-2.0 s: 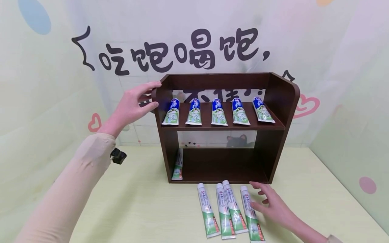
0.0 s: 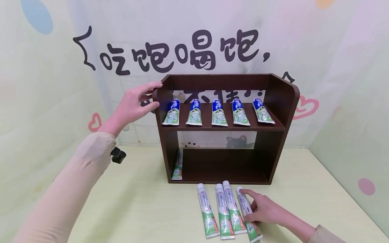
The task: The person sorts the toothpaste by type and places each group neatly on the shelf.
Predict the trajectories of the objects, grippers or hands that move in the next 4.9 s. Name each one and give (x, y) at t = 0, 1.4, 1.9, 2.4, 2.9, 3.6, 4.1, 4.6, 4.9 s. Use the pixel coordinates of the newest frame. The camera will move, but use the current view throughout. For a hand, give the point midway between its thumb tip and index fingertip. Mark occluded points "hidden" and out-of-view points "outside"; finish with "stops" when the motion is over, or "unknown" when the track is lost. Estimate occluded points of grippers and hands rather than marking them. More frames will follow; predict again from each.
white and green toothpaste tube: (248, 215) (237, 188) (226, 178) (216, 171) (207, 162) (196, 156) (193, 161) stops
right hand: (235, 204) (228, 178) (218, 168) (209, 162) (201, 155) (191, 150) (189, 154) (189, 157) (189, 159)

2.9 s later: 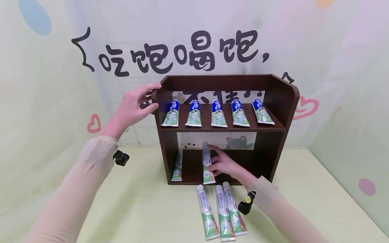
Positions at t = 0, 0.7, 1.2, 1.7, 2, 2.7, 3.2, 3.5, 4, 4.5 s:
white and green toothpaste tube: (207, 163) (196, 157) (193, 162) (193, 164) stops
right hand: (201, 156) (191, 151) (188, 155) (188, 158) (188, 160) (187, 163) (187, 164) (186, 163) (187, 162) (194, 154)

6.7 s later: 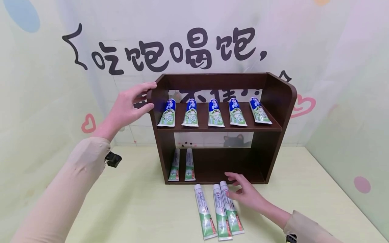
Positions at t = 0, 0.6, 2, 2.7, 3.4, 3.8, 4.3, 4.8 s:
white and green toothpaste tube: (230, 208) (230, 208) (230, 208) (230, 208) (231, 201) (230, 195) (225, 182) (216, 169)
right hand: (219, 182) (218, 187) (217, 198) (217, 197) (222, 191) (221, 185) (217, 174) (209, 162)

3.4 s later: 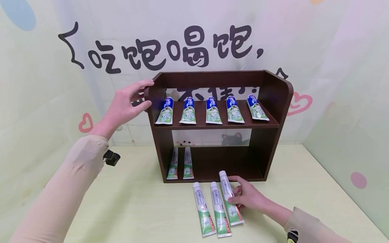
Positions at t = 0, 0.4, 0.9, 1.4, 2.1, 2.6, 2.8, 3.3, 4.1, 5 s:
white and green toothpaste tube: (230, 198) (228, 192) (223, 180) (214, 167) (208, 158) (207, 160) (206, 161) stops
right hand: (221, 188) (219, 183) (215, 172) (207, 161) (202, 152) (201, 155) (201, 156) (201, 158) (201, 161) (202, 162)

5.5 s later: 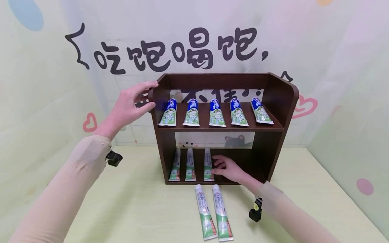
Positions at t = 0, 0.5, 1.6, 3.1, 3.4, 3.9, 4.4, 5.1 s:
white and green toothpaste tube: (221, 213) (221, 213) (221, 213) (219, 212) (219, 212) (220, 212) (222, 207) (224, 193)
right hand: (207, 163) (211, 166) (214, 188) (208, 203) (207, 202) (208, 202) (210, 197) (214, 183)

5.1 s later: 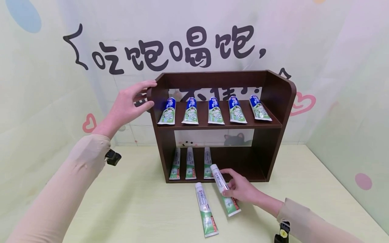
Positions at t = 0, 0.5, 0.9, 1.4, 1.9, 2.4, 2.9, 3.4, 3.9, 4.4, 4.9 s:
white and green toothpaste tube: (224, 191) (225, 178) (226, 170) (225, 160) (226, 159) (226, 162) stops
right hand: (214, 181) (216, 169) (218, 162) (219, 153) (220, 152) (220, 155) (218, 159) stops

